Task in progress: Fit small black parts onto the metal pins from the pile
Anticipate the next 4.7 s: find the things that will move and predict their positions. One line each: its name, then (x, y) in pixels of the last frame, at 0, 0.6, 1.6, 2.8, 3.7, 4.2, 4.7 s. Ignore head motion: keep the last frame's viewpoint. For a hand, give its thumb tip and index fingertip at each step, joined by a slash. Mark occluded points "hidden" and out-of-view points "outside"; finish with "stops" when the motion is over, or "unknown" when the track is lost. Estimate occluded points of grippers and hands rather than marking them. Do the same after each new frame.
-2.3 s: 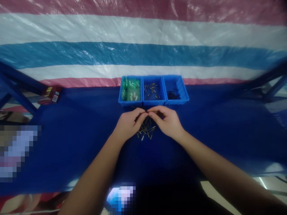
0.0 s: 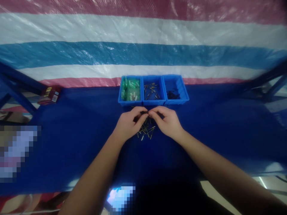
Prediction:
thin metal pin: (148, 112) (148, 113) (149, 114) (154, 107) (148, 114) stops
left hand: (146, 116)/(147, 111) (146, 115)/(146, 113) (146, 115)/(145, 118) (144, 113)/(145, 116) (148, 185)/(146, 195) (123, 195)/(133, 185) (135, 186)/(139, 187)
right hand: (150, 113)/(149, 115) (150, 113)/(148, 115) (149, 113)/(150, 120) (156, 107)/(154, 107) (153, 117)/(148, 116) (152, 118)/(148, 117) (152, 115)/(149, 113)

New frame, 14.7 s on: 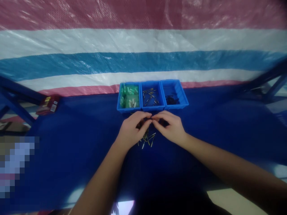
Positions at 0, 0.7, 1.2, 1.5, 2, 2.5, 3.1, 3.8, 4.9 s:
thin metal pin: (151, 119) (151, 119) (151, 118) (151, 119) (152, 119) (152, 119) (152, 119) (152, 119) (165, 108)
right hand: (154, 121)/(152, 120) (154, 121)/(152, 120) (154, 121)/(151, 120) (154, 122)/(152, 121) (154, 122)/(152, 122) (153, 121)/(155, 118) (155, 119)/(153, 120) (154, 120)/(153, 123) (165, 108)/(168, 107)

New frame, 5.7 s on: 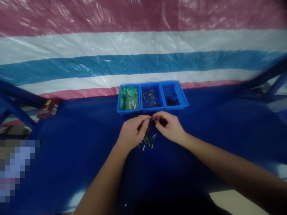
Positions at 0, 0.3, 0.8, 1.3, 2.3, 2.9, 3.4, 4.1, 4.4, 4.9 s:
left hand: (148, 121)/(151, 118) (147, 122)/(150, 118) (151, 124)/(153, 119) (152, 124)/(153, 118) (150, 123)/(152, 117) (149, 122)/(150, 116) (148, 122)/(151, 116) (149, 124)/(152, 119) (148, 124)/(152, 118) (147, 120)/(149, 112)
right hand: (157, 122)/(153, 119) (156, 130)/(151, 130) (157, 119)/(154, 115) (156, 122)/(149, 115) (154, 122)/(152, 120) (153, 122)/(152, 120) (153, 122)/(151, 120) (152, 123)/(151, 121) stops

